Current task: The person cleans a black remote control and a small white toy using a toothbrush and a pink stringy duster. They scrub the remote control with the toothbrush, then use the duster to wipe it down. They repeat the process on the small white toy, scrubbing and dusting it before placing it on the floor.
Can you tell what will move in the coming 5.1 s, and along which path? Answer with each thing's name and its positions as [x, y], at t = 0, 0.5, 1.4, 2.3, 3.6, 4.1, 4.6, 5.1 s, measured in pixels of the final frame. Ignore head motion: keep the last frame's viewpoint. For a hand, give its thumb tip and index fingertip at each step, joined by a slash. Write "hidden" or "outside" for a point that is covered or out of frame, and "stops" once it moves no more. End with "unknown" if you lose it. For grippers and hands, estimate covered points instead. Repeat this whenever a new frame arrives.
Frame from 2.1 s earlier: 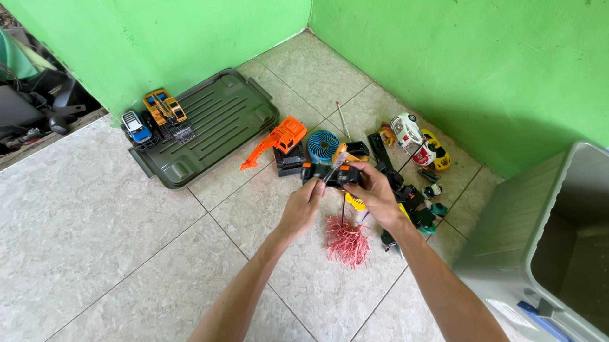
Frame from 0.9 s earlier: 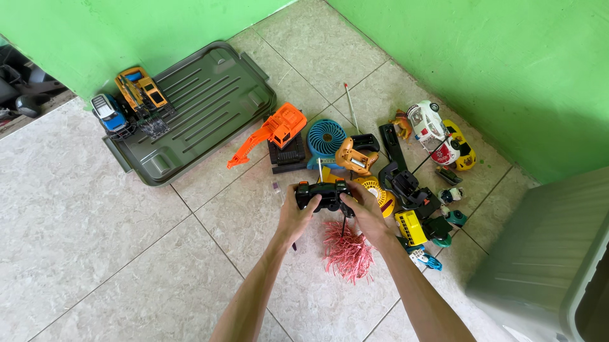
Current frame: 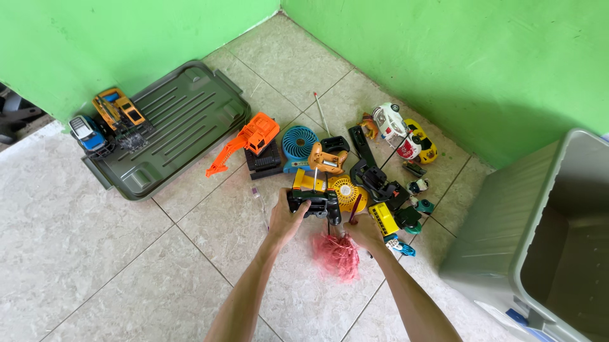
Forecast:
black remote control with orange buttons: [314, 203] [276, 179] [141, 198] [71, 217] [76, 217] [72, 217] [61, 209] [74, 199]
pink stringy duster with purple handle: [339, 252] [325, 179] [112, 195] [65, 193] [89, 192] [92, 201] [60, 214] [86, 234]
left hand: [309, 202]/[296, 194] [283, 178]/[263, 166] [150, 183]/[135, 178] [52, 213]/[35, 209] [94, 224]/[53, 208] [92, 222]/[49, 207] [67, 210]/[37, 201] [63, 201]/[53, 199]
right hand: [343, 224]/[349, 229] [338, 175]/[342, 170] [159, 193]/[159, 182] [119, 195]/[114, 179] [134, 187]/[132, 182] [127, 210]/[127, 206] [112, 236]/[98, 223] [112, 252]/[108, 243]

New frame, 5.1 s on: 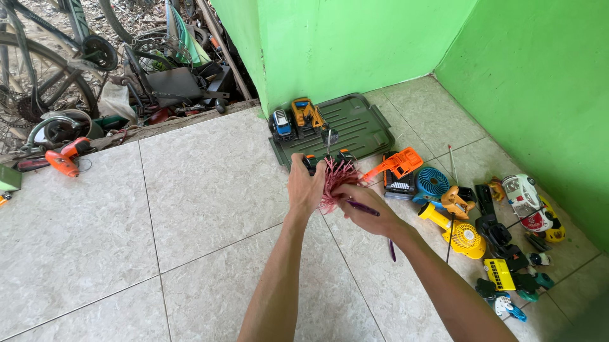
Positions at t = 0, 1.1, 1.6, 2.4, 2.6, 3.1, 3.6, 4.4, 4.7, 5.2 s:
black remote control with orange buttons: [322, 162] [321, 165] [330, 170] [320, 169] [323, 166] [342, 173] [347, 175] [351, 176] [353, 177] [355, 169]
pink stringy duster with purple handle: [340, 185] [353, 174] [359, 163] [353, 169] [353, 181] [372, 165] [382, 167] [362, 179] [372, 185] [378, 179]
left hand: [321, 162]/[306, 159] [330, 165]/[313, 158] [337, 167]/[320, 160] [327, 167]/[312, 164] [326, 165]/[310, 162] [350, 181]/[337, 159] [344, 187]/[337, 163] [354, 184]/[345, 159] [353, 190]/[350, 163] [354, 183]/[347, 157]
right hand: [340, 203]/[333, 197] [350, 195]/[347, 184] [360, 186]/[363, 171] [353, 200]/[353, 185] [357, 206]/[355, 197] [372, 175]/[368, 170] [396, 170]/[394, 165] [371, 197]/[367, 195] [381, 188]/[378, 170] [388, 196]/[387, 183]

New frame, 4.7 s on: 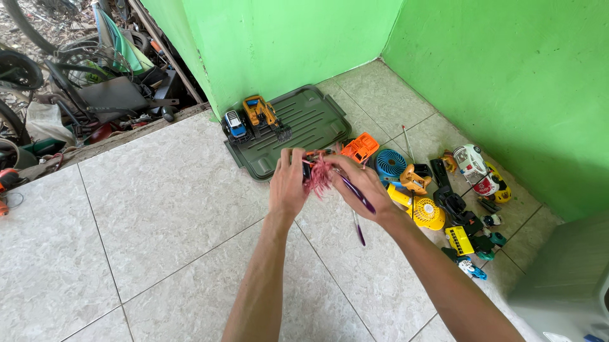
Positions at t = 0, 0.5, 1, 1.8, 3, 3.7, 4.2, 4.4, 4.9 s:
black remote control with orange buttons: [307, 169] [308, 160] [316, 162] [329, 165] [344, 168] [349, 154] [342, 152] [342, 152] [352, 164]
pink stringy duster with purple handle: [324, 174] [331, 167] [336, 166] [353, 159] [380, 165] [400, 138] [375, 152] [374, 150] [393, 152]
left hand: [310, 182]/[303, 156] [309, 175]/[298, 150] [316, 184]/[311, 161] [328, 174]/[316, 154] [341, 177]/[328, 159] [356, 156]/[345, 156] [352, 154]/[341, 150] [352, 155]/[341, 151] [358, 168]/[346, 148]
right hand: [334, 176]/[328, 159] [343, 182]/[340, 170] [349, 183]/[347, 175] [358, 178]/[352, 165] [391, 165]/[386, 160] [398, 157]/[400, 144] [383, 167]/[380, 163] [378, 165]/[374, 159] [395, 169]/[394, 156]

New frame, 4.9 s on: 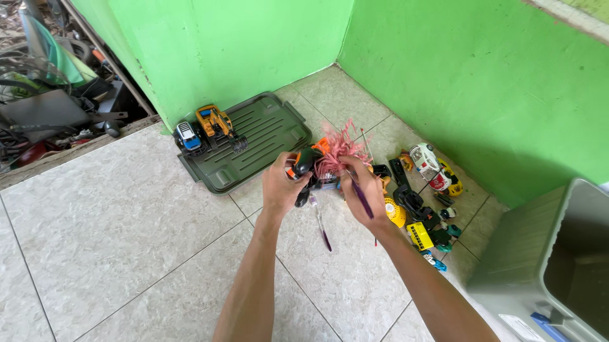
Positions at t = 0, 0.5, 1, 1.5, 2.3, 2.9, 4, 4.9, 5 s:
black remote control with orange buttons: [304, 171] [295, 186] [294, 191] [297, 187] [296, 199] [287, 185] [283, 176] [299, 191] [300, 194]
pink stringy duster with purple handle: [343, 157] [316, 171] [315, 164] [317, 170] [309, 166] [315, 181] [296, 171] [320, 165] [313, 159]
left hand: [310, 175]/[298, 156] [300, 171]/[295, 161] [300, 180]/[297, 172] [303, 177]/[301, 168] [300, 182]/[299, 176] [287, 192]/[293, 176] [280, 184]/[280, 164] [301, 188]/[291, 174] [301, 186]/[292, 173]
right hand: [345, 174]/[343, 160] [316, 189]/[311, 184] [317, 183]/[314, 179] [320, 182]/[314, 180] [314, 187]/[311, 177] [328, 185]/[323, 183] [312, 174]/[301, 174] [327, 177]/[327, 171] [316, 176]/[316, 168]

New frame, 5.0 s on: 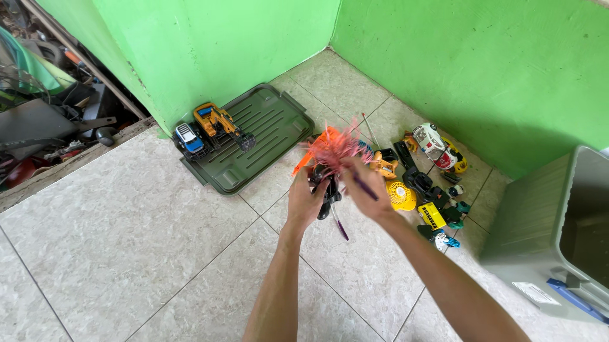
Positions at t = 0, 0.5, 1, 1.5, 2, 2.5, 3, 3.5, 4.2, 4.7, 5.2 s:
black remote control with orange buttons: [326, 190] [318, 190] [302, 195] [301, 190] [297, 196] [297, 188] [296, 188] [293, 181] [314, 164] [307, 173] [297, 185]
pink stringy duster with purple handle: [338, 154] [336, 145] [311, 161] [319, 140] [299, 167] [319, 182] [312, 173] [311, 176] [326, 140] [333, 134] [312, 164]
left hand: [327, 182]/[316, 170] [318, 183]/[307, 171] [301, 184]/[293, 173] [300, 186]/[288, 172] [297, 190]/[285, 178] [294, 199]/[291, 180] [293, 203]/[287, 182] [286, 197]/[281, 176] [315, 186]/[305, 156] [299, 197]/[283, 175] [295, 201]/[277, 182]
right hand: [343, 172]/[342, 163] [348, 157]/[345, 152] [311, 187]/[308, 173] [334, 157]/[328, 143] [313, 194]/[306, 178] [332, 185]/[325, 184] [324, 181]/[316, 173] [324, 184]/[316, 179] [319, 164]/[316, 152] [345, 151]/[346, 132] [330, 192]/[323, 175]

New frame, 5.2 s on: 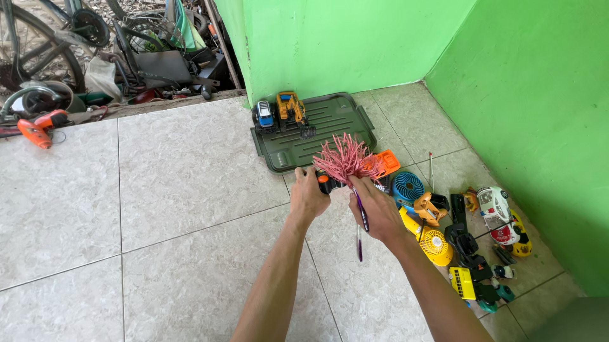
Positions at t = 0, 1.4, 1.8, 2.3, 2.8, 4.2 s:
black remote control with orange buttons: [329, 181] [328, 184] [333, 191] [340, 190] [336, 184] [322, 177]
pink stringy duster with purple handle: [347, 164] [339, 167] [345, 177] [346, 160] [354, 163] [329, 162]
left hand: [322, 195]/[313, 171] [318, 192]/[314, 168] [305, 184]/[323, 156] [309, 188]/[335, 152] [305, 182]/[327, 145] [318, 190]/[307, 155]
right hand: [353, 196]/[353, 179] [347, 199]/[345, 178] [364, 181]/[353, 176] [365, 175]/[357, 166] [373, 184]/[367, 173] [334, 198]/[331, 180]

